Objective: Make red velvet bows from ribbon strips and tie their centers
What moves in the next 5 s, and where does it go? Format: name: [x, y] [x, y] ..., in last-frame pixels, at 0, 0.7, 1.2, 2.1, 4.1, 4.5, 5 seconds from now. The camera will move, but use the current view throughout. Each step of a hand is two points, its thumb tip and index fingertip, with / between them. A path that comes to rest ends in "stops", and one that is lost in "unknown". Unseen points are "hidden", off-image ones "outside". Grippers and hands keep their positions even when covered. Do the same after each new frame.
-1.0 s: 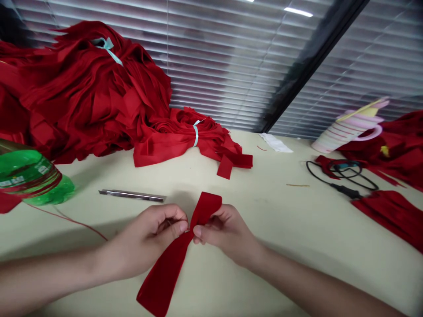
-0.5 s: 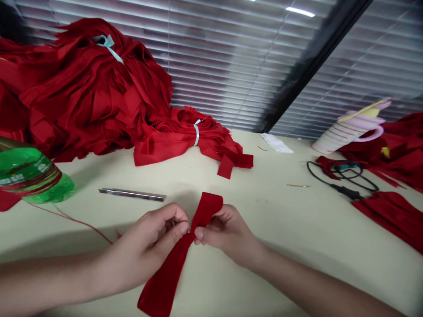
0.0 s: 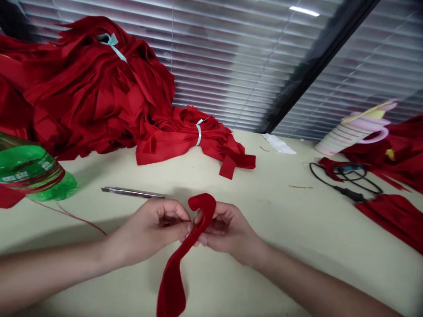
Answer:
red velvet bow with pinched center: [194, 234] [195, 228] [195, 229] [193, 219] [187, 215] [186, 207] [182, 206]
left hand: [195, 225]/[192, 230] [191, 231]/[193, 235] [196, 226]/[199, 239] [193, 217]/[197, 222] [164, 209]/[178, 207] [184, 248]/[185, 207] [174, 252]/[169, 207]
right hand: [197, 246]/[198, 225] [197, 236]/[198, 224] [197, 231]/[198, 227] [193, 221]/[197, 231] [198, 221]/[189, 220] [200, 223]/[187, 209] [204, 220]/[190, 210]

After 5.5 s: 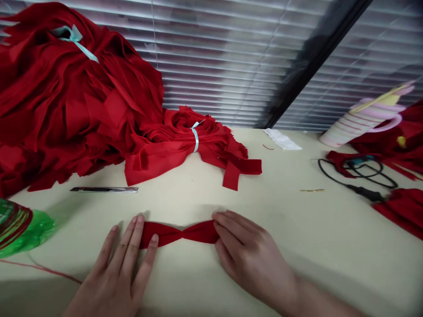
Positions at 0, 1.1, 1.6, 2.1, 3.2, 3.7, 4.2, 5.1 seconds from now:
red velvet bow with pinched center: [182, 233] [178, 229] [176, 226] [175, 222] [177, 217] stops
long thin red thread: [46, 269] [46, 269] [46, 269] [46, 269] [46, 269] [46, 269] [61, 283] [87, 305]
left hand: outside/[157, 240] [175, 297]/[178, 232] [174, 303]/[172, 233] [173, 304]/[168, 225] outside outside unknown
right hand: [224, 235]/[212, 228] [217, 247]/[204, 233] [231, 233]/[228, 215] [193, 268]/[187, 223] outside outside outside [172, 297]/[165, 306]

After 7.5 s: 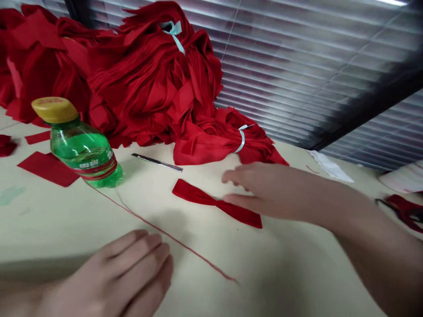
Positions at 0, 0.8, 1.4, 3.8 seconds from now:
slim metal craft knife: [157, 162] [156, 169] [243, 221] [281, 227]
long thin red thread: [162, 232] [162, 236] [164, 237] [117, 196]
left hand: [152, 273]/[170, 263] [162, 289]/[183, 241] [147, 297]/[189, 252] outside/[182, 250]

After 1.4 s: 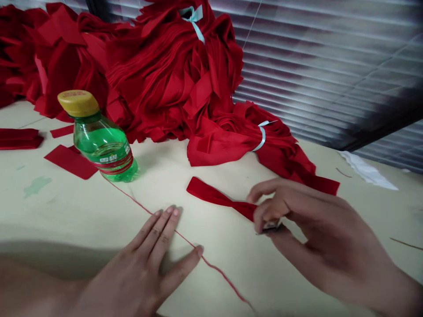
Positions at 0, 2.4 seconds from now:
slim metal craft knife: [272, 228] [310, 236]
long thin red thread: [178, 234] [133, 191]
left hand: [161, 292]/[205, 253] outside/[199, 251]
right hand: [268, 223]/[269, 228] [304, 236]/[307, 230]

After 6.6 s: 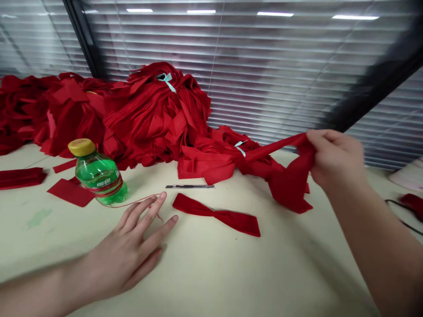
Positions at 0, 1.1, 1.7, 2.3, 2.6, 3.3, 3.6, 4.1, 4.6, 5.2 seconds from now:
long red velvet ribbon strip: [297, 154] hidden [248, 302] [249, 299] [245, 295] [244, 301] [246, 301] [244, 302] outside outside
left hand: [154, 242]/[177, 222] [214, 282]/[245, 258] outside outside outside outside outside outside outside/[236, 315] outside/[235, 316]

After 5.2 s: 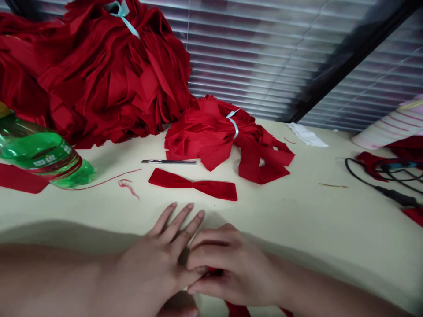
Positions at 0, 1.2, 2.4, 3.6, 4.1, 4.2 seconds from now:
long red velvet ribbon strip: [214, 272] [216, 273] [226, 257] [204, 215] [186, 193] [183, 212]
left hand: [186, 305]/[209, 270] [186, 304]/[217, 268] [192, 312]/[214, 255] unknown
right hand: [186, 292]/[206, 280] [186, 284]/[209, 277] [193, 286]/[209, 260] [291, 229]/[274, 204] [342, 173]/[305, 185] [325, 189]/[296, 193]

